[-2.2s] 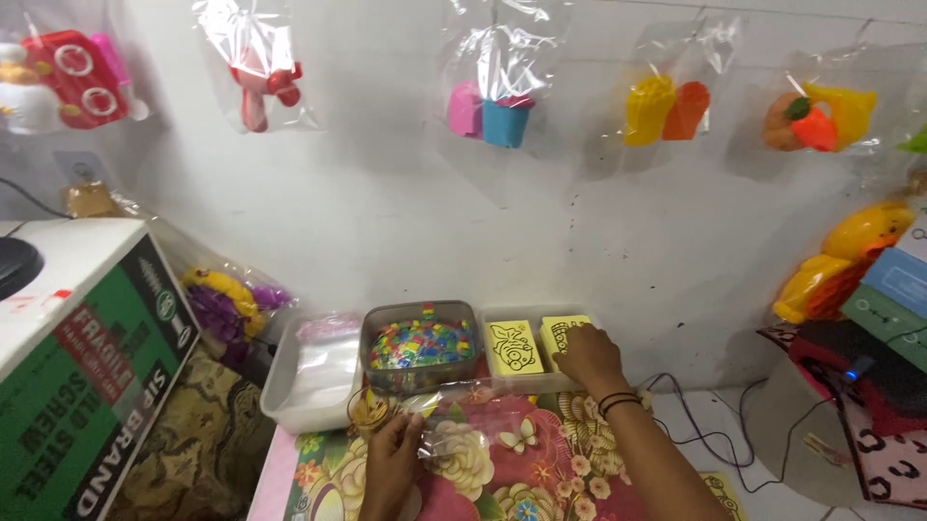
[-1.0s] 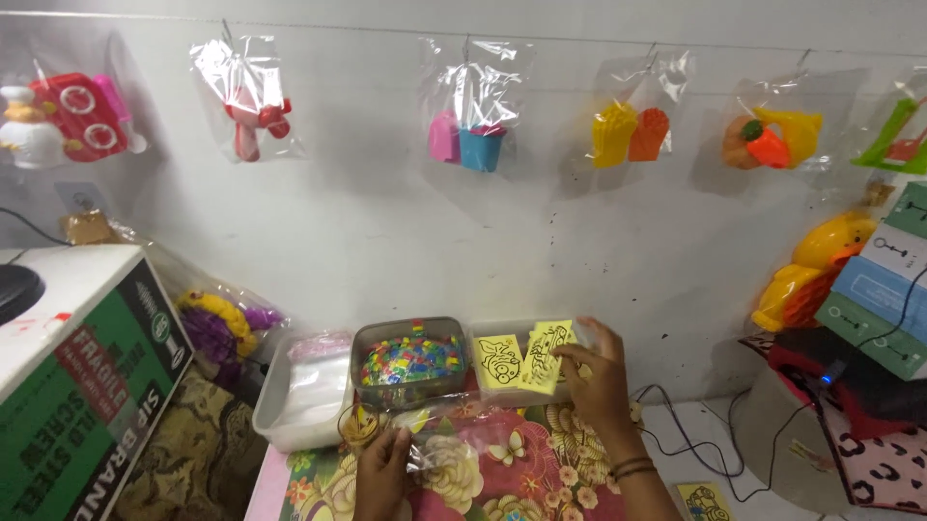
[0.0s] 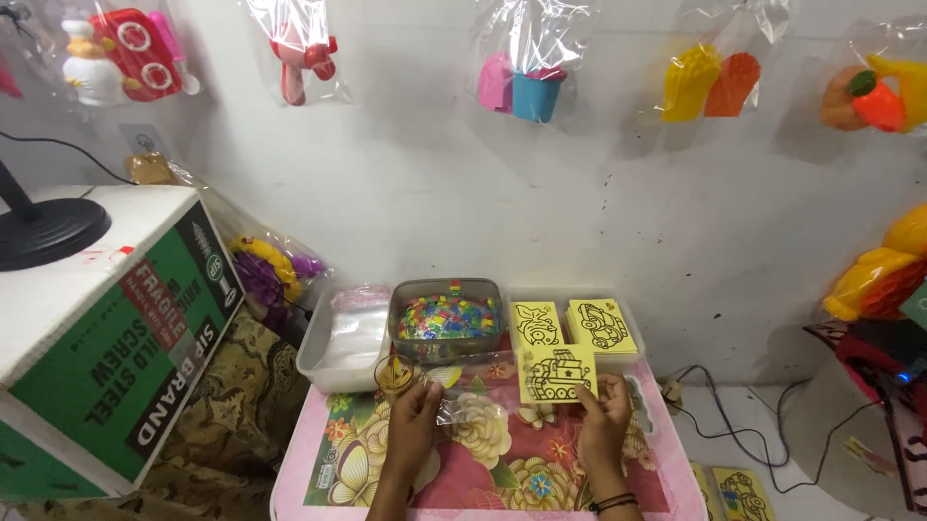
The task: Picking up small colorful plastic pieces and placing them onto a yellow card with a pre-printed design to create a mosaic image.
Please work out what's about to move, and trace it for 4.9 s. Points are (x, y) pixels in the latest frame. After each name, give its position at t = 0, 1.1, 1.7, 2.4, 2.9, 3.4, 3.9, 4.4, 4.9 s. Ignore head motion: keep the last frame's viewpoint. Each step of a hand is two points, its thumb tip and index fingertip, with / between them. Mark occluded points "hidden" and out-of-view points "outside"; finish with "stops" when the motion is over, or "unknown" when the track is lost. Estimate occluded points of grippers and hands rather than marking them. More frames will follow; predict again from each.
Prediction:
yellow card with tank drawing: (558, 373) (555, 380) (551, 382) (532, 389) (530, 406) (512, 403) (495, 398) (488, 400) (483, 406)
clear plastic sleeve: (475, 391) (469, 384) (473, 390) (484, 404) (497, 408) (504, 405) (500, 400) (496, 401) (496, 407)
left hand: (438, 383)/(450, 402) (436, 383)/(443, 402) (438, 383)/(446, 402) (459, 398)/(465, 400) (465, 405)/(470, 401) (468, 405)/(470, 414) (460, 398)/(463, 406) (462, 400)/(450, 418) (464, 402)/(461, 416)
right hand: (577, 386)/(591, 381) (573, 396)/(585, 381) (571, 396)/(585, 386) (554, 393)/(559, 380) (542, 398)/(558, 384) (546, 397)/(552, 385) (540, 403)/(537, 393) (532, 410)/(525, 397) (530, 413)/(523, 403)

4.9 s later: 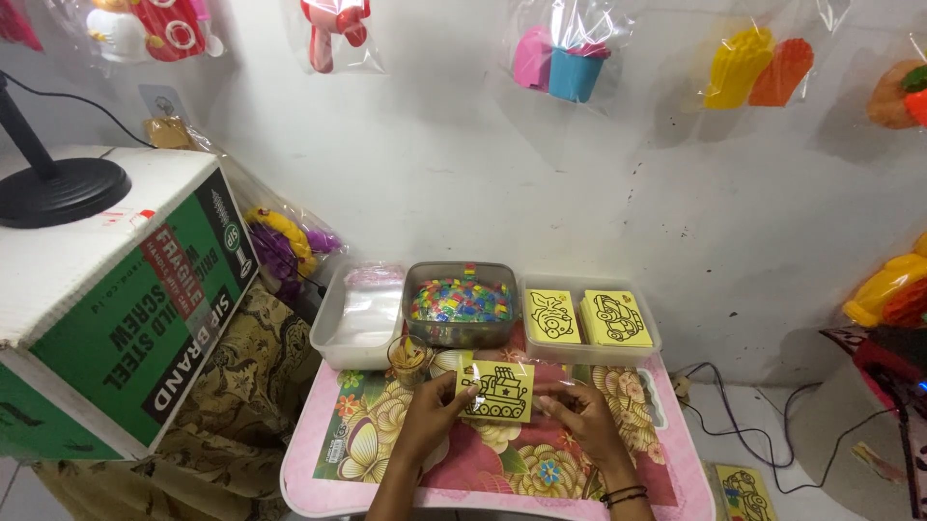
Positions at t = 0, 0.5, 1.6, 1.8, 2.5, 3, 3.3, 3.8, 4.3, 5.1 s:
yellow card with tank drawing: (495, 391) (491, 395) (480, 381) (480, 381) (480, 380) (484, 385) (486, 386) (486, 388) (489, 390) (490, 394)
small packet of colorful pieces: hidden hidden hidden hidden (483, 301) (594, 377) (577, 401) (559, 396) (518, 378) (498, 382)
left hand: (477, 386)/(473, 399) (475, 388)/(482, 386) (467, 374)/(473, 371) (465, 373)/(472, 372) (465, 374)/(472, 373) (471, 377)/(477, 376) (471, 377)/(477, 381) (472, 380)/(478, 385) (476, 386)/(484, 377) (480, 391)/(488, 379)
right hand: (542, 400)/(535, 390) (541, 399)/(527, 396) (510, 326)/(497, 316) (476, 308)/(485, 316) (473, 304)/(471, 294) (605, 393)/(601, 395) (587, 414)/(579, 392) (571, 406)/(562, 384) (529, 386)/(543, 372) (504, 394)/(510, 373)

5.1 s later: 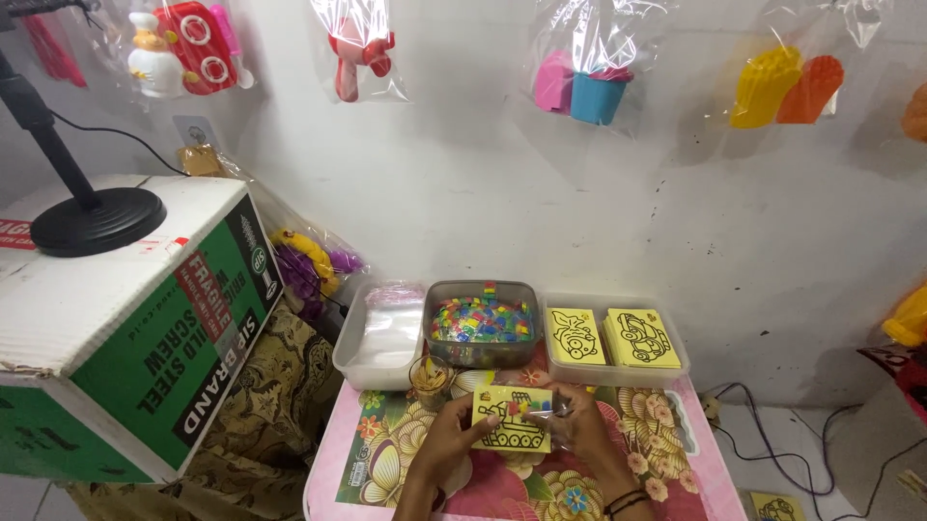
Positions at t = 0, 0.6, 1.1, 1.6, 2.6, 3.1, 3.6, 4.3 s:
yellow card with tank drawing: (511, 418) (504, 428) (509, 434) (515, 438) (513, 438) (502, 420) (498, 413) (493, 409)
clear plastic sleeve: (521, 418) (517, 430) (521, 436) (524, 438) (526, 438) (517, 419) (516, 411) (510, 407)
small packet of colorful pieces: (519, 405) (511, 417) (505, 410) (506, 411) (504, 414) (490, 399) (486, 394) (479, 389)
left hand: (501, 416)/(509, 403) (499, 418)/(496, 409) (497, 413)/(500, 422) (503, 418)/(504, 429) (498, 415)/(503, 429) (482, 400)/(489, 414) (477, 394)/(485, 414) (470, 390)/(487, 403)
right hand: (525, 417)/(531, 395) (534, 420)/(528, 413) (527, 418)/(530, 418) (525, 422)/(531, 423) (532, 410)/(529, 420) (561, 395)/(555, 411) (565, 399)/(558, 405) (556, 398)/(544, 426)

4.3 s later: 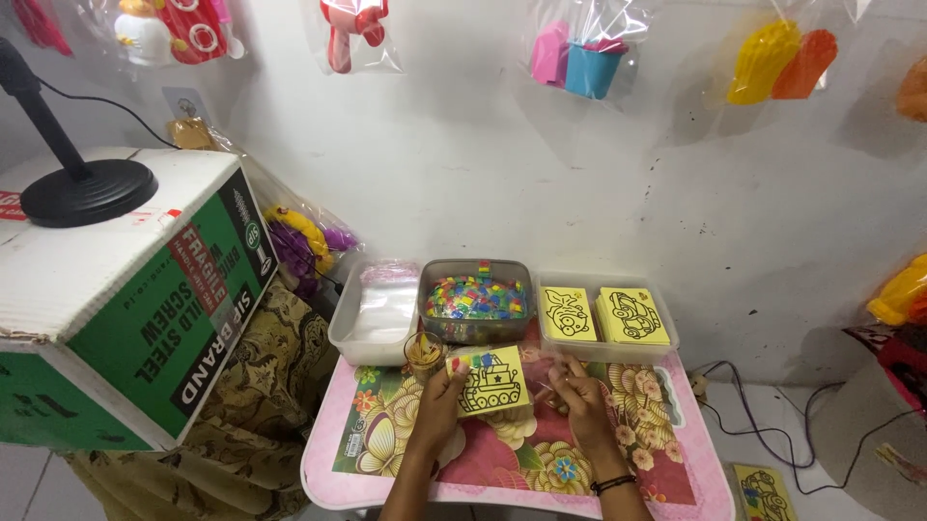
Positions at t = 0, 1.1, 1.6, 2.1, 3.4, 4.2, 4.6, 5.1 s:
yellow card with tank drawing: (488, 382) (500, 398) (501, 397) (496, 393) (490, 385) stops
clear plastic sleeve: (505, 381) (517, 398) (517, 397) (514, 393) (508, 384) (499, 389) stops
small packet of colorful pieces: (475, 363) (490, 376) (488, 374) (484, 371) (476, 365) hidden hidden hidden
left hand: (466, 364)/(483, 377) (482, 375)/(491, 393) (483, 378)/(484, 398) (477, 373)/(483, 391) (469, 366)/(484, 378) (469, 367)/(476, 386) (470, 373)/(477, 383) (469, 380)/(462, 393)
right hand: (550, 373)/(538, 400) (591, 364)/(519, 380) (576, 367)/(523, 352) (595, 361)/(533, 361) (547, 377)/(532, 368) (464, 363)/(427, 343) (468, 364)/(440, 354) (451, 358)/(443, 360)

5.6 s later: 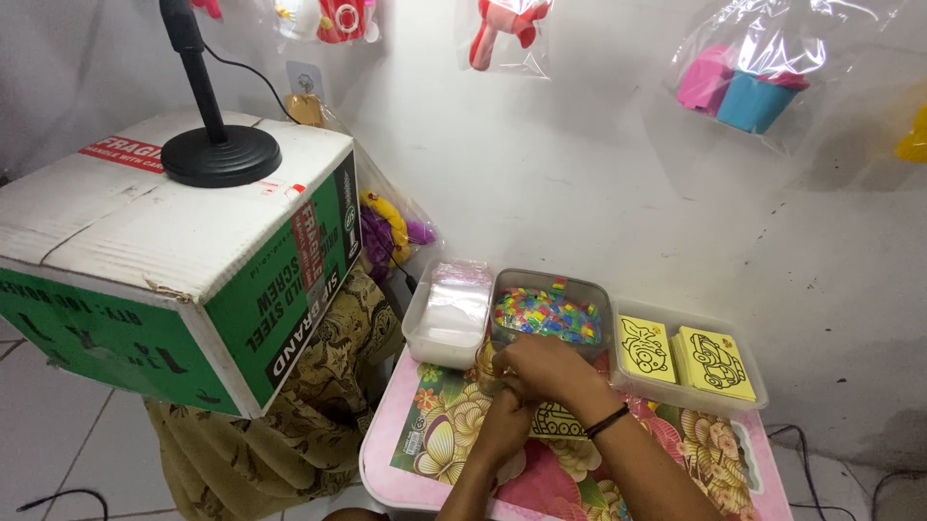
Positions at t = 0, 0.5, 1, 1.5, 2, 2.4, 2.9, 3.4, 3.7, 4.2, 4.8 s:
clear plastic sleeve: (563, 417) (571, 415) (580, 414) (581, 414) (582, 414) (580, 414) (583, 413) (580, 418) (580, 418) (573, 402) (576, 403)
thin wooden stick: hidden hidden (685, 399) (700, 451) (696, 468) (694, 468) (686, 462) (655, 423) (612, 417) hidden hidden
left hand: (538, 397)/(548, 405) (542, 385)/(526, 410) (545, 393)/(554, 408) (544, 392)/(539, 417) (544, 392)/(536, 418) (543, 392)/(531, 417) (547, 391)/(535, 417) (542, 392)/(553, 402) (541, 392)/(551, 403) (532, 385)/(546, 390) (534, 386)/(547, 394)
right hand: (516, 378)/(505, 378) (516, 365)/(522, 370) (677, 405)/(687, 419) (694, 453)/(698, 466) (681, 472)/(695, 487) (680, 471)/(700, 490) (678, 468)/(679, 481) (632, 426)/(628, 414) (597, 426)/(591, 410) (569, 417)/(562, 406) (649, 406)/(623, 400)

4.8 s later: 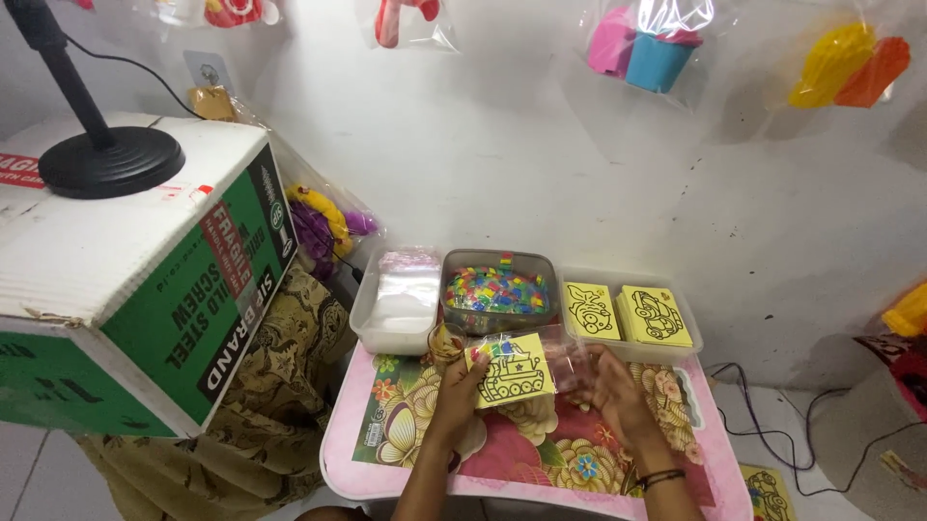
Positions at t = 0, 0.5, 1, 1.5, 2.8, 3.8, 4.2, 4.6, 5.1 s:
yellow card with tank drawing: (511, 370) (517, 369) (533, 384) (527, 392) stops
small packet of colorful pieces: (494, 352) (502, 355) (515, 381) (508, 388) (508, 388) (509, 392) (512, 407) stops
left hand: (488, 357)/(501, 363) (499, 362)/(514, 370) (532, 393)/(524, 365) (533, 393)/(519, 367) (536, 396)/(519, 368) (535, 399)/(521, 366) (519, 376)/(514, 379) (518, 378)/(509, 366) (516, 376)/(510, 363)
right hand: (594, 359)/(571, 358) (546, 385)/(570, 340) (560, 378)/(590, 343) (553, 383)/(579, 343) (556, 381)/(579, 343) (556, 378)/(581, 343) (558, 383)/(585, 344) (554, 391)/(576, 345) (548, 392)/(569, 346)

